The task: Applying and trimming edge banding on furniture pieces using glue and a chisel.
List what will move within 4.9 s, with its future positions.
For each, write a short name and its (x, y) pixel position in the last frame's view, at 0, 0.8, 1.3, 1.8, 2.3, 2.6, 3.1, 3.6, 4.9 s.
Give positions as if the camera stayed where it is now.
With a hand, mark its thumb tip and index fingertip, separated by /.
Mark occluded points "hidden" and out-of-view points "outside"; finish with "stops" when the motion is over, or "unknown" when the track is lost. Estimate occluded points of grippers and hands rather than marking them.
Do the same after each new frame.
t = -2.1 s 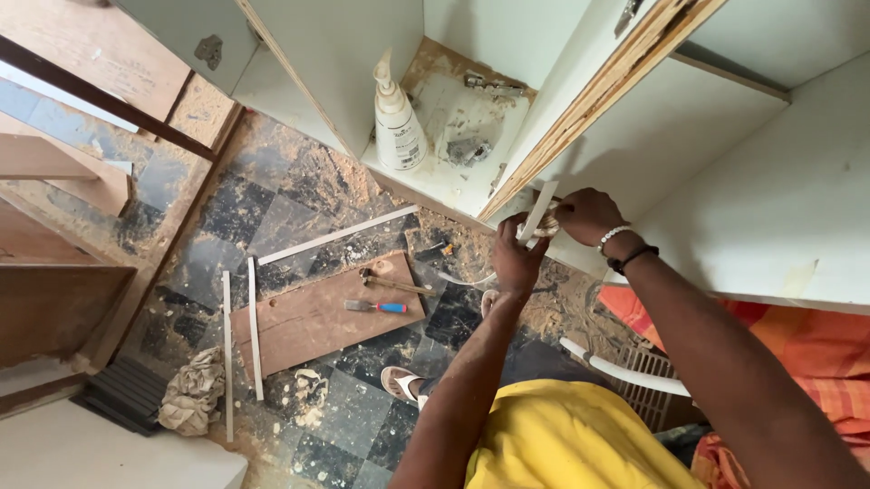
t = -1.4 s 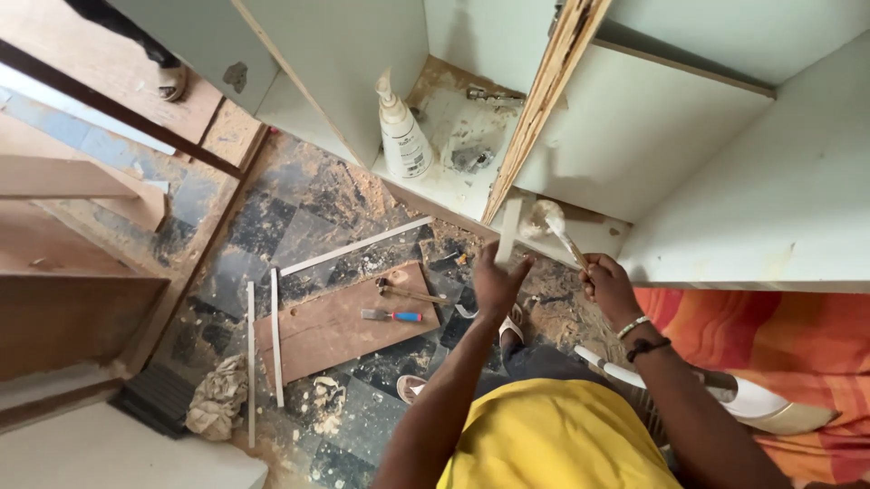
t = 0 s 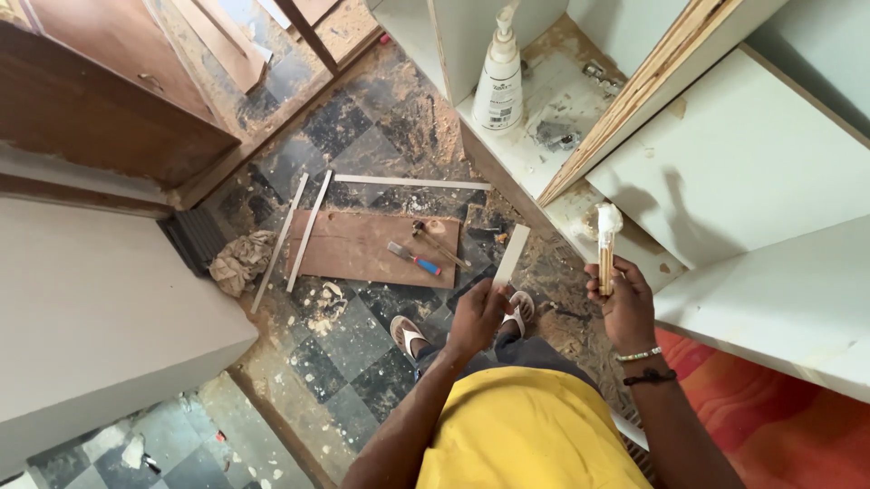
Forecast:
long cream edge banding strip: (506, 269) (481, 267) (458, 276) (443, 289) (459, 311) (448, 314) (360, 334) (330, 375) (315, 359)
wooden glue spreader stick: (605, 254) (511, 246) (486, 262) (503, 285) (497, 264) (504, 267) (383, 217) hidden (339, 311)
left hand: (501, 286)/(507, 296) (478, 287)/(489, 295) (454, 299)/(468, 293) (439, 315)/(450, 321) (449, 334)/(457, 343) (438, 337)/(448, 347) (366, 360)/(382, 355) (351, 392)/(362, 387) (323, 375)/(338, 358)
right hand: (616, 273)/(606, 260) (521, 275)/(517, 248) (496, 293)/(496, 265) (521, 305)/(513, 285) (529, 281)/(513, 260) (532, 290)/(521, 267) (417, 239)/(405, 217) unknown

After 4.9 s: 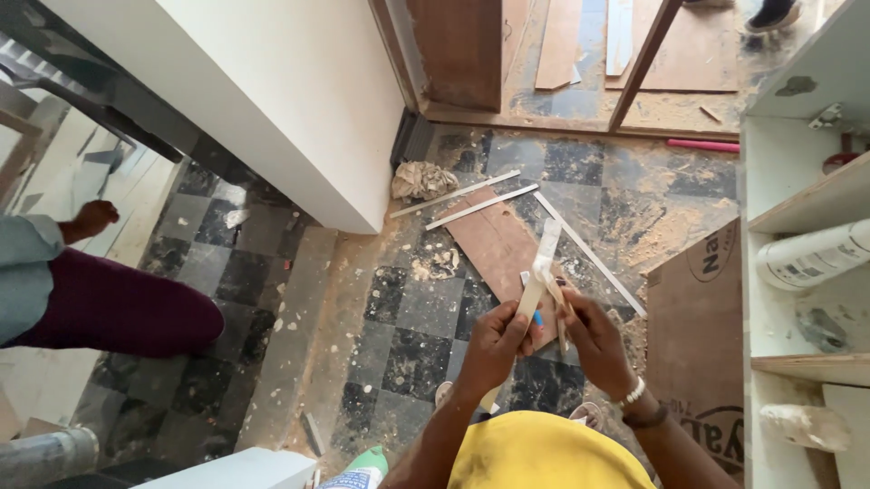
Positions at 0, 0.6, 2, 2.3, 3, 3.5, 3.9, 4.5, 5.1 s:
long cream edge banding strip: (530, 299) (532, 279) hidden (490, 142) (546, 181) (535, 178) (521, 190) (523, 184) (524, 191)
wooden glue spreader stick: (553, 289) (563, 244) hidden hidden (565, 165) (553, 196) (546, 175) (530, 174) (534, 210)
right hand: (571, 317)/(565, 295) (588, 253)/(577, 243) unknown

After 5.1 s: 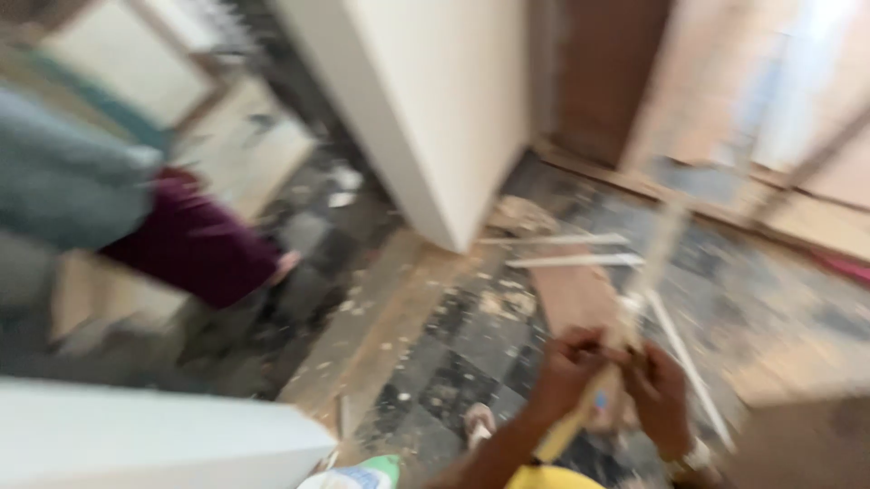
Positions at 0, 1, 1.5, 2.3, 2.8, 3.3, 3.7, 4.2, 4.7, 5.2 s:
long cream edge banding strip: (628, 312) (532, 301) (520, 301) (578, 369) (611, 383) (603, 375) (617, 389) (612, 397) (612, 388) (606, 381)
wooden glue spreader stick: (631, 333) hidden hidden (648, 330) (632, 348) (637, 400) (640, 344) (626, 386) (663, 328) (620, 348)
left hand: (606, 353)/(603, 336) (531, 353)/(531, 352) (523, 356)/(524, 355) (564, 400)/(568, 398) (594, 417)/(598, 412) (597, 395)/(601, 394) (608, 405)/(609, 400) (606, 429)/(620, 387) (599, 412)/(610, 390) (597, 407)/(610, 384)

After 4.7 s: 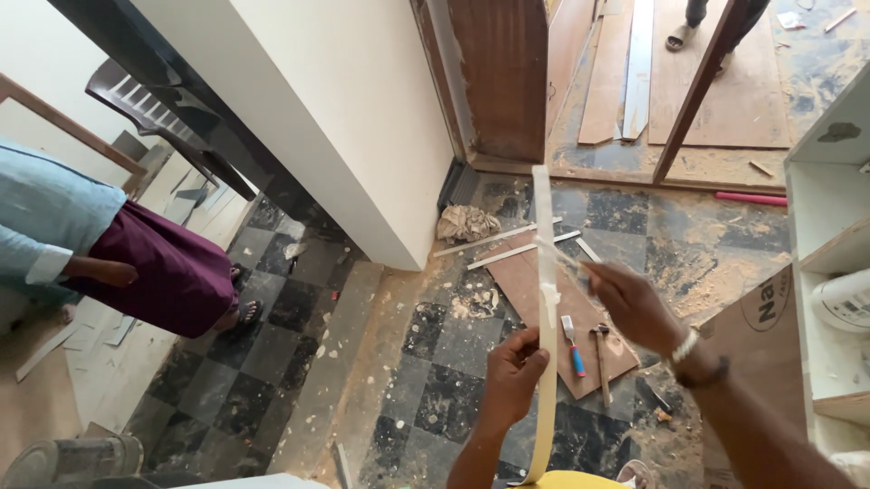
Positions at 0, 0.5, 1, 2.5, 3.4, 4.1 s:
long cream edge banding strip: (548, 329) (541, 325) (530, 332) (559, 348) (545, 337) (571, 348)
wooden glue spreader stick: (571, 265) (544, 294) (561, 344) (581, 282) (585, 346) (577, 325)
left hand: (543, 353)/(547, 331) (540, 349)/(546, 326) (526, 353)/(530, 331) (554, 358)/(558, 343) (545, 361)/(542, 337) (570, 369)/(574, 348)
right hand: (598, 282)/(583, 269) (565, 319)/(555, 303) (590, 370)/(579, 351) (613, 304)/(601, 289) (609, 371)/(598, 352) (595, 354)/(585, 335)

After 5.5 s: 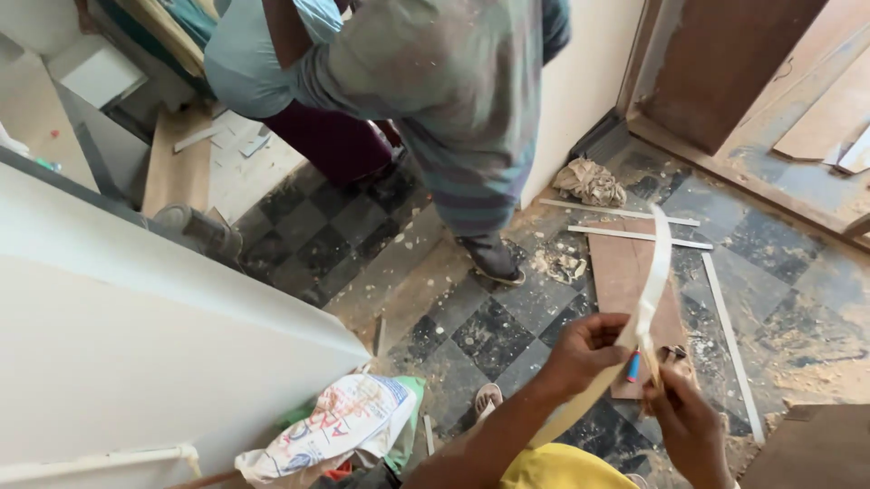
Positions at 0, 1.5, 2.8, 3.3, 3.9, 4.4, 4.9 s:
long cream edge banding strip: (628, 340) (645, 354) (600, 347) (598, 342) (645, 377) (646, 356) (694, 360)
wooden glue spreader stick: (651, 361) (694, 310) (623, 324) (630, 383) (673, 356) (650, 377) (729, 358)
left hand: (628, 355)/(634, 324) (628, 383)/(635, 354) (599, 358)/(608, 334) (588, 360)/(598, 329) (634, 389)/(643, 378) (627, 380)/(642, 353) (655, 395)/(671, 372)
right hand: (657, 392)/(657, 368) (714, 347)/(698, 331) (639, 358)/(633, 337) (645, 412)/(645, 390) (696, 391)/(687, 373) (660, 409)/(665, 391) (757, 399)/(739, 382)

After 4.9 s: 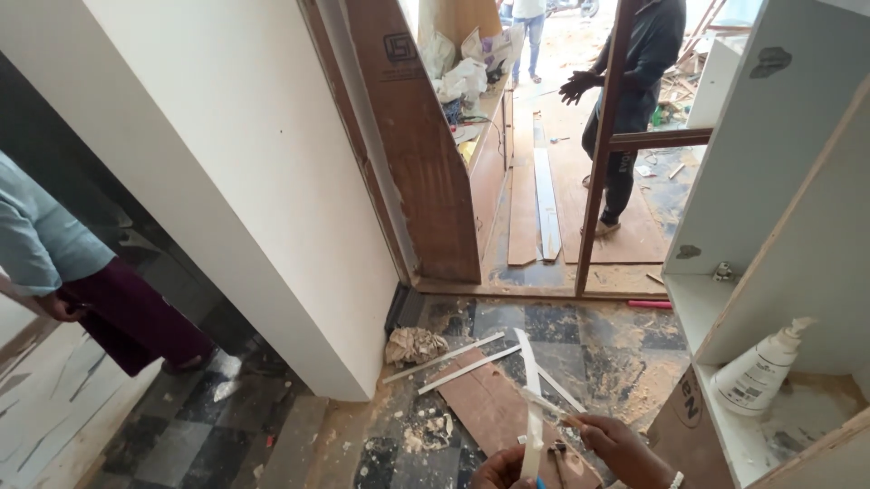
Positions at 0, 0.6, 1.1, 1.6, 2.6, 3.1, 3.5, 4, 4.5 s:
long cream edge banding strip: (534, 428) (510, 430) (524, 452) (519, 453) (531, 458) (521, 457) (527, 465) (534, 464) (540, 454)
wooden glue spreader stick: (552, 410) (534, 460) (548, 413) (528, 444) (545, 432) (541, 474) (572, 434) (548, 434) (567, 487)
left hand: (531, 478)/(530, 449) (511, 467)/(509, 435) (521, 477)/(521, 457) (519, 477)/(518, 448) (530, 481)/(530, 456) outside/(520, 453) outside/(526, 465) (537, 480)/(535, 451) (543, 486)/(539, 446)
right hand: (583, 427)/(570, 424) (556, 485)/(551, 463) (572, 427)/(559, 423) (548, 473)/(539, 456) (577, 451)/(563, 444) outside/(559, 487) (597, 453)/(586, 439) (577, 452)/(561, 447) outside/(585, 487)

